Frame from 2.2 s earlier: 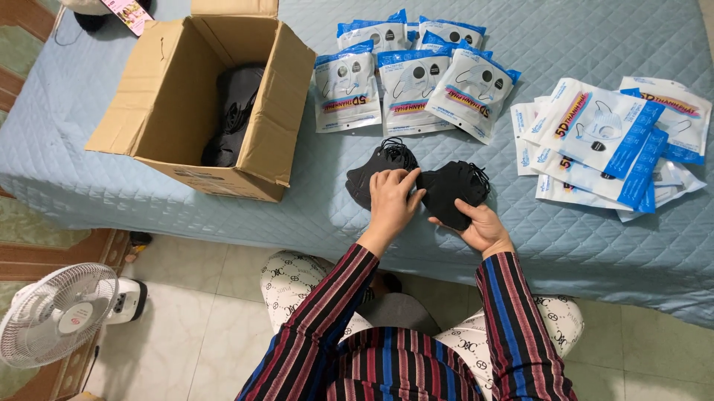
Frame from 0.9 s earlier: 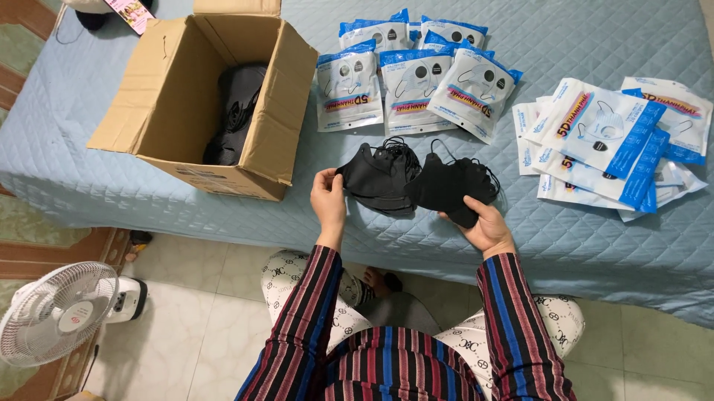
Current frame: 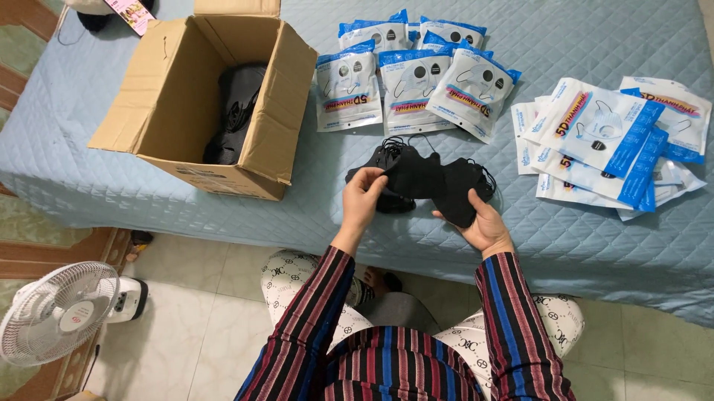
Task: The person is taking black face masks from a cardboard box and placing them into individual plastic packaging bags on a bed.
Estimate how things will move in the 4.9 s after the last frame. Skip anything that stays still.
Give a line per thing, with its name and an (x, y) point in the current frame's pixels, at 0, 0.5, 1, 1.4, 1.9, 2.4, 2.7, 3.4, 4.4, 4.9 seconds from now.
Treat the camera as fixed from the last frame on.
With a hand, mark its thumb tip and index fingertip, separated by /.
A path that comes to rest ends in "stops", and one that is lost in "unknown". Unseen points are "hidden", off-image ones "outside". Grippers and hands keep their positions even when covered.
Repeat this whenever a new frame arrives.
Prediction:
black face mask: (414, 175) (384, 178) (370, 177) (370, 177) hidden hidden hidden hidden hidden hidden
black face mask: hidden hidden hidden (445, 179) (383, 175) (376, 174) (376, 174) hidden hidden hidden
black face mask: hidden hidden hidden hidden hidden hidden hidden (409, 175) (368, 174) (368, 174)
left hand: (386, 179)/(383, 173) (370, 178)/(364, 166) (427, 189)/(423, 169) (426, 187)/(424, 184) (355, 179)/(351, 176) (404, 179)/(400, 163) (433, 189)/(430, 166) (379, 175)/(377, 170) (426, 187)/(423, 171) (402, 179)/(399, 175)
right hand: (471, 188)/(453, 179) (482, 177)/(446, 182) (474, 182)/(444, 181) (474, 182)/(444, 182) (493, 176)/(452, 177) (481, 180)/(445, 183) (478, 180)/(444, 181) (475, 181)/(447, 179) stops

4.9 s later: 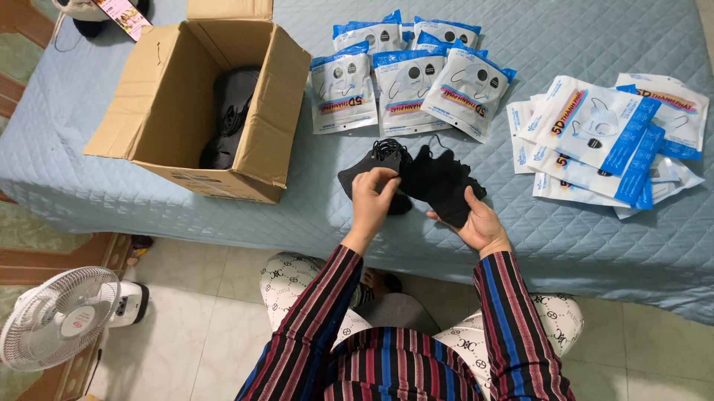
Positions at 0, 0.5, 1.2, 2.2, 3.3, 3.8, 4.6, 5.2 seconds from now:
stack of black face masks: (451, 193) (448, 192) (449, 194) (445, 192) (378, 181) (390, 185) stops
black face mask: (426, 175) (376, 175) (365, 175) hidden hidden hidden hidden hidden
left hand: (398, 180)/(394, 176) (357, 183)/(343, 165) (426, 187)/(425, 172) (364, 179)/(356, 169) (344, 181)/(342, 173) (381, 186)/(363, 179) (389, 199)/(373, 181) (380, 192)/(354, 163)
right hand: (468, 183)/(441, 181) (472, 181)/(442, 180) (474, 181)/(441, 179) (467, 185)/(443, 182) (457, 188)/(437, 177) (403, 203)/(414, 180) (409, 201)/(415, 181) (416, 195)/(419, 186)

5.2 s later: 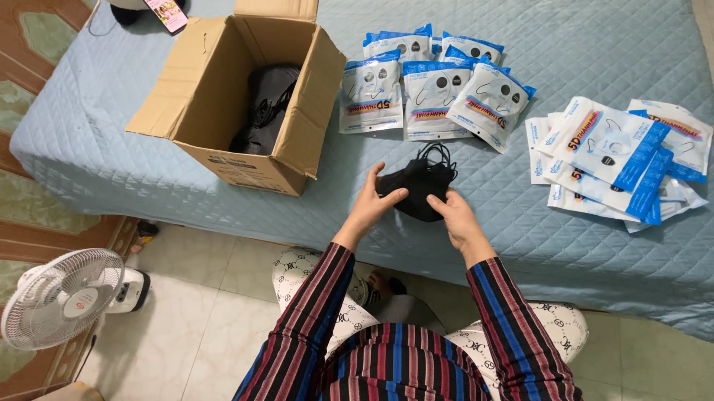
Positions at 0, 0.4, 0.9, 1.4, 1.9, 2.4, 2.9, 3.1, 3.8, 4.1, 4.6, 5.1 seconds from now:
stack of black face masks: (417, 187) (424, 182) (423, 196) (419, 194) (410, 191) (411, 191) (410, 190) (410, 190) (409, 191) (411, 190) (432, 201) (441, 213)
blue and white plastic mask bag: (602, 143) (602, 143) (602, 143) (602, 143) (602, 143) (597, 141) (573, 143) (540, 150) (501, 176) (501, 179) (502, 185) (511, 196)
left hand: (407, 190)/(380, 162) (417, 193)/(410, 180) (421, 206)/(423, 186) (423, 201)/(398, 170) (409, 193)/(397, 174) (406, 193)/(395, 170) (406, 193)/(395, 170) (406, 193)/(395, 169) (405, 191)/(392, 169) (408, 189)/(394, 172) (426, 197)/(411, 184) (438, 208)/(429, 185)
right hand: (435, 198)/(437, 190) (421, 200)/(419, 201) (427, 210)/(431, 176) (436, 190)/(448, 182) (497, 162)/(506, 150) (526, 160)/(547, 148) (533, 172)/(534, 167) (525, 181)/(524, 171) (472, 202)/(474, 203) (464, 204)/(471, 202) (471, 208)/(475, 207) (466, 204)/(472, 214)

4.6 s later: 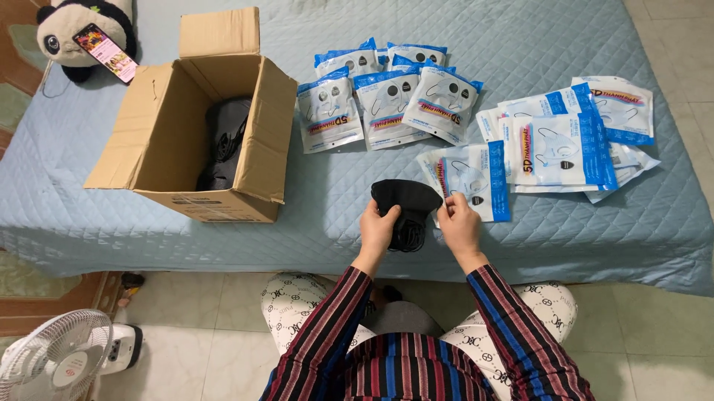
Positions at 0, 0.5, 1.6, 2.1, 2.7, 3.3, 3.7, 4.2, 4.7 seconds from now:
stack of black face masks: (405, 207) (414, 218) (412, 229) (413, 233) (414, 234) (412, 239) (406, 220) (414, 220) (419, 216)
blue and white plastic mask bag: (465, 182) (475, 191) (468, 198) (460, 188) (461, 188) (457, 190) (460, 192) (461, 181) (462, 180)
left hand: (398, 205)/(382, 194) (409, 214)/(398, 193) (418, 206)/(412, 192) (415, 209)/(416, 202) (418, 199)/(416, 197) (419, 215)/(409, 208) (406, 205)/(390, 197) (416, 217)/(407, 201) (423, 222)/(419, 206)
right hand: (443, 208)/(447, 206) (437, 205)/(444, 214) (429, 206)/(435, 196) (432, 199)/(433, 201) (431, 205)/(431, 204) (428, 207)/(428, 207) (423, 209)/(424, 209) (429, 204)/(429, 204) (428, 206)/(430, 206)

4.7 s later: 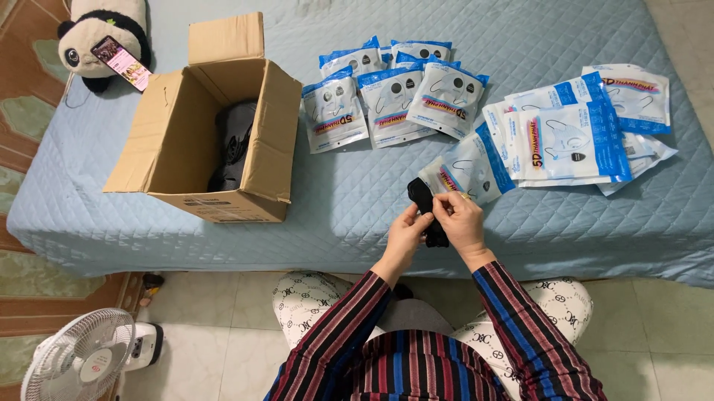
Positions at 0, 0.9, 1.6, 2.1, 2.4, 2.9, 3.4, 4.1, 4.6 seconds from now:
blue and white plastic mask bag: (466, 170) (434, 185) (417, 187) (416, 178) (384, 97) (370, 109) (370, 118) (353, 125) (356, 125)
left hand: (431, 215)/(427, 200) (425, 204)/(426, 202) (389, 180)/(370, 184) (395, 170)/(395, 181) (357, 106)/(364, 117) (364, 158)/(357, 145) (354, 151)/(351, 159) (352, 162)/(353, 141) (354, 180)/(322, 161)
right hand: (434, 198)/(436, 198) (404, 219)/(407, 220) (449, 200)/(462, 179) (452, 190)/(467, 170) (454, 190)/(466, 172) (448, 194)/(459, 175) (443, 195)/(457, 177) (441, 198)/(452, 178) (435, 197)/(454, 175)

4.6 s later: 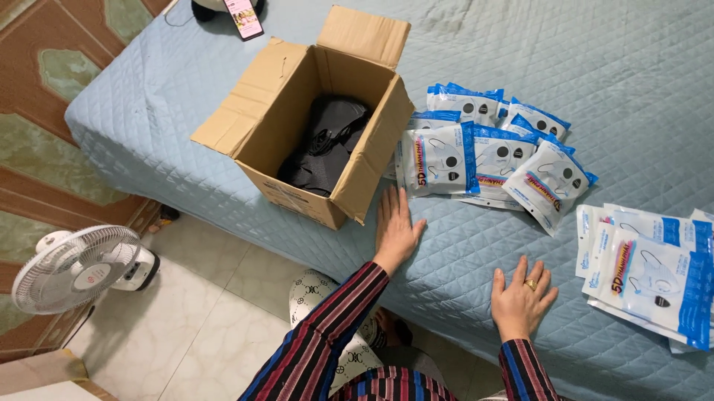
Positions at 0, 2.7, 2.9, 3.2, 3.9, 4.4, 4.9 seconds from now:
stack of black face masks: hidden (360, 140) (357, 135) (344, 124) (449, 150) (496, 265) (513, 256)
left hand: (425, 220)/(402, 188) (356, 111)/(357, 104) (345, 101)/(352, 101) (321, 79)/(328, 75) (426, 157)/(470, 110) (485, 304)/(513, 314) (465, 275)/(500, 267)

